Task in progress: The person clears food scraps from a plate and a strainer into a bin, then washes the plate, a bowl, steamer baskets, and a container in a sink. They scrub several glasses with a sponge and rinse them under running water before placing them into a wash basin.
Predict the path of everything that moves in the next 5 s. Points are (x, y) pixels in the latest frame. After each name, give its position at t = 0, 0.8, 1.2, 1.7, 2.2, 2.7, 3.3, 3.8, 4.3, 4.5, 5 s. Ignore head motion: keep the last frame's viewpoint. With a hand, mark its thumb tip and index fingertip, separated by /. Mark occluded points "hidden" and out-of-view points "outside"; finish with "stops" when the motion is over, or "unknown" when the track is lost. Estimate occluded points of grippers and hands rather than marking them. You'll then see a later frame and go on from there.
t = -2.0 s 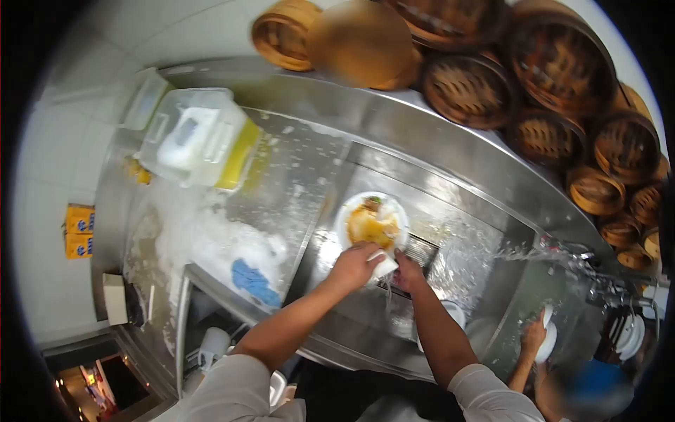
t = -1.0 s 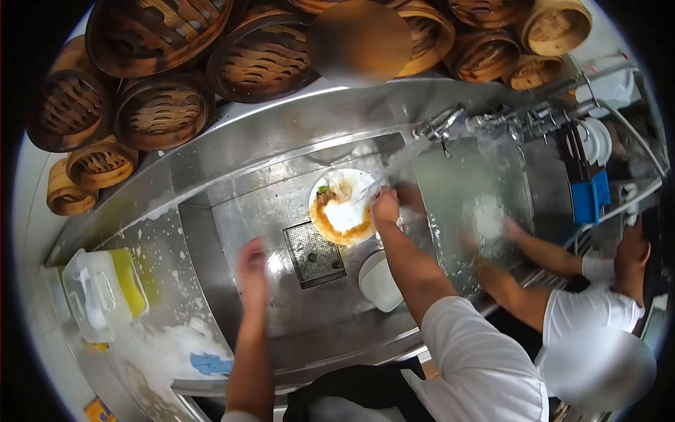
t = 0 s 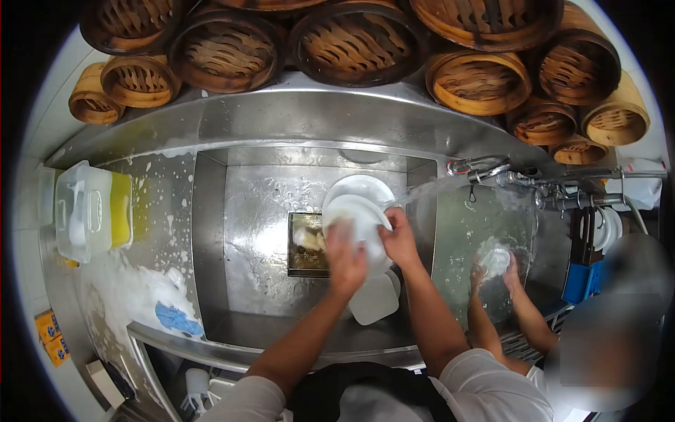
large round white plate: (361, 196) (360, 209) (359, 213) (363, 225) (352, 216) (218, 310) (120, 332) (95, 343) (114, 303) (176, 307) (235, 278)
small round white plate: (356, 234) (335, 202) (251, 214) (256, 201) stops
square white bowl: (373, 299) (373, 299) (373, 299) (373, 299) (373, 299) (351, 301) (282, 302) stops
blue-green sponge: hidden hidden hidden hidden hidden hidden hidden (100, 213) (108, 302) (169, 256) (260, 275)
left hand: (359, 243)/(345, 222) (300, 209)/(308, 203) (235, 225)/(239, 220) (295, 203)/(291, 196) (315, 216)/(317, 212) (207, 327)/(206, 308) (122, 352)/(120, 341) (108, 369)/(102, 346) (123, 333)/(119, 308) (165, 328)/(170, 294) (227, 313)/(229, 269)
right hand: (378, 230)/(381, 222) (334, 247)/(329, 221) (376, 230)/(378, 234) (393, 230)/(398, 218) (350, 269)/(344, 245) (339, 287)/(333, 285) (196, 296)/(199, 291) (92, 215)/(85, 202) (124, 322)/(109, 306) (169, 271)/(167, 255) (248, 276)/(233, 252)

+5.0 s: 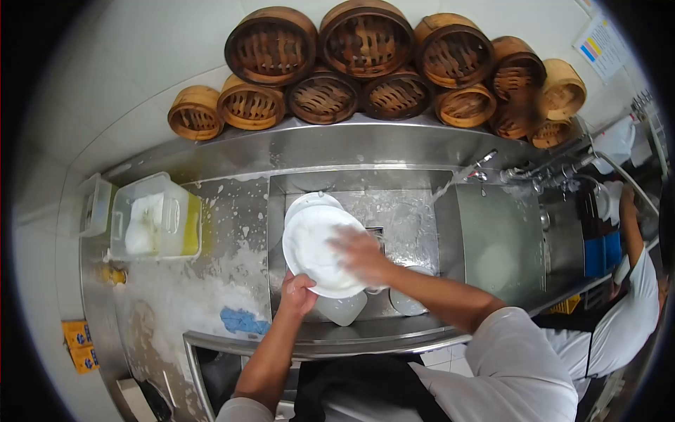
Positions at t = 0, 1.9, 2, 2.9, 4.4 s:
large round white plate: (326, 251) (361, 244) (394, 270) (408, 218) (408, 218)
small round white plate: (312, 209) (312, 209) (312, 209) (314, 219) (305, 268)
blue-green sponge: (343, 251) (371, 259) (377, 258) (414, 253) (286, 228)
left hand: (316, 283)/(315, 251) (347, 289)/(357, 260) (366, 294)/(387, 272) (312, 232)/(312, 232) (259, 270)/(282, 261)
right hand: (332, 254)/(321, 235) (364, 260)/(366, 243) (417, 242)/(406, 235) (414, 257)/(411, 247) (288, 245)/(278, 224)

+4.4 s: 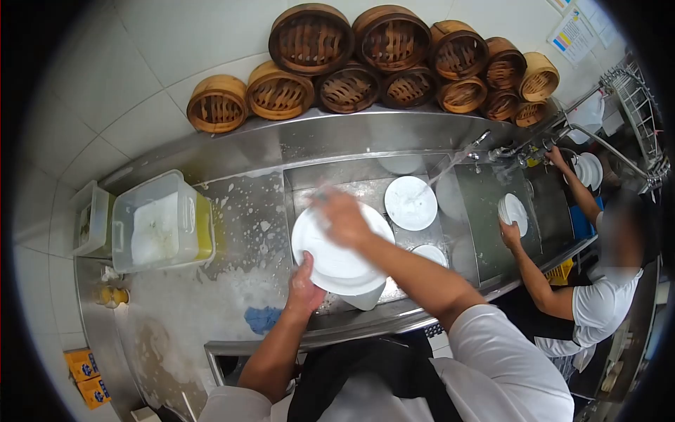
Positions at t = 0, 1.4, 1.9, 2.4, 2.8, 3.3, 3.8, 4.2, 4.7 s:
small round white plate: (342, 247) (388, 212) (415, 224) (411, 202) stops
round white plate: (427, 261) (427, 261) (427, 261) (425, 259) (272, 265) (212, 302) (277, 257) (313, 242) (373, 235)
blue-green sponge: (323, 209) (431, 224) (383, 233) (441, 225) (278, 213) (163, 248) (255, 227) (264, 226) hidden
left hand: (303, 251)/(320, 242) (391, 247)/(395, 228) (393, 239)/(390, 228) (422, 256)/(415, 252) (272, 288)/(265, 277) (218, 332)/(210, 320) (251, 281)/(253, 267) (270, 240)/(289, 232) (347, 232)/(348, 211)
right hand: (325, 225)/(315, 205) (421, 223)/(418, 214) (436, 225)/(431, 228) (436, 228)/(438, 221) (284, 223)/(271, 204) (173, 246)/(171, 246) (260, 241)/(256, 225) (280, 239)/(268, 224) (392, 215)/(394, 218)

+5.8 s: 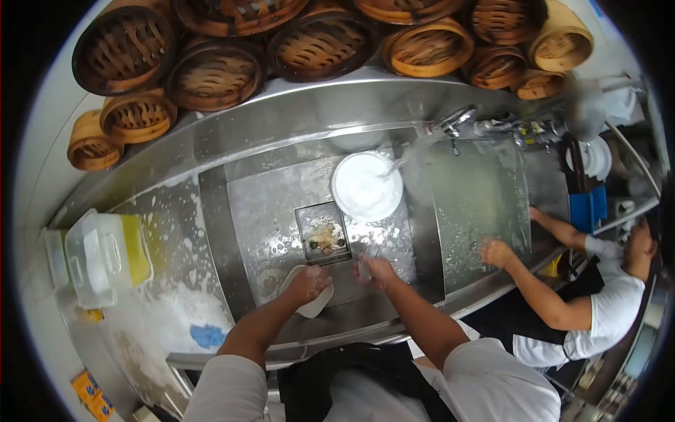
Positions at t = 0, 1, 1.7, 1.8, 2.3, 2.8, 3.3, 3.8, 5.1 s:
square white bowl: (307, 291) (286, 265) (291, 272) (322, 262) (364, 227) (372, 202) (368, 183) stops
square white bowl: hidden (280, 298) (280, 298) (280, 298) (280, 298) (291, 301) (289, 266) (269, 272) (379, 252)
blue-green sponge: (365, 267) (269, 285) hidden hidden hidden hidden (300, 265) hidden (379, 275)
left hand: (326, 281)/(325, 280) (260, 297)/(261, 260) (273, 245)/(300, 240) (280, 236)/(310, 234) (343, 236)/(355, 226) (305, 275)/(307, 259) (269, 274)/(270, 257) (248, 298)/(242, 257) (373, 282)/(387, 279)
right hand: (361, 251)/(358, 257) (270, 283)/(278, 279) (303, 316)/(302, 290) (327, 270)/(331, 259) (390, 215)/(386, 214) (386, 211)/(386, 214) (298, 277)/(300, 253) (273, 276)/(277, 264) (398, 226)/(386, 227)

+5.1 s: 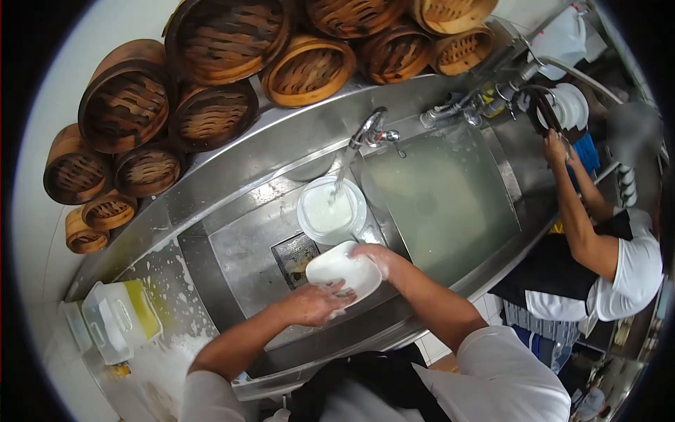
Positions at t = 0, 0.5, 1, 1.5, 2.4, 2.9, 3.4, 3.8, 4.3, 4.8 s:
large round white plate: hidden hidden hidden hidden (426, 197) (451, 203) hidden hidden hidden hidden
square white bowl: (344, 274) (328, 207) (328, 207) (331, 207) (413, 225) (450, 209) hidden hidden hidden hidden
blue-green sponge: (337, 299) (319, 277) (101, 332) hidden hidden hidden hidden hidden hidden hidden
left hand: (333, 307)/(346, 301) (313, 274)/(319, 270) (103, 324)/(92, 327) (317, 207)/(296, 200) (386, 221)/(374, 208) (439, 208)/(415, 203) (425, 229)/(409, 229) (440, 233)/(429, 231) (386, 257)/(394, 244) (302, 286)/(284, 272)
right hand: (352, 247)/(344, 250) (323, 245)/(326, 248) (307, 307)/(311, 300) (337, 208)/(366, 201) (445, 225)/(471, 200) (462, 197)/(467, 191) (456, 203)/(453, 206) (454, 199)/(446, 199) (381, 265)/(367, 251) (308, 297)/(303, 278)

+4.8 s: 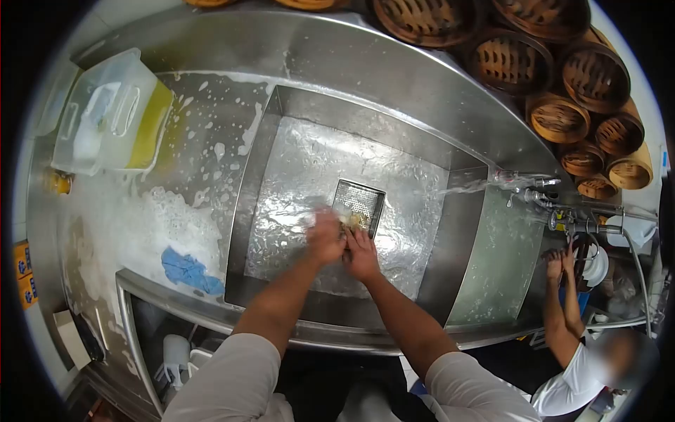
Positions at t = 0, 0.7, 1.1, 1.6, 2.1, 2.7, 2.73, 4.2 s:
rectangular metal sink strainer: (356, 212) (353, 226) (395, 249) (230, 403) hidden hidden hidden (351, 219)
left hand: (343, 237)/(335, 211) (233, 417)/(218, 403) outside outside (139, 406)/(139, 405) (139, 404)/(140, 402) (139, 404)/(140, 402) outside
right hand: (344, 252)/(353, 231) (350, 260)/(362, 253) (395, 273)/(398, 266) outside (159, 350)/(152, 346) (154, 332)/(156, 327) (151, 331)/(153, 327) (345, 256)/(344, 246)

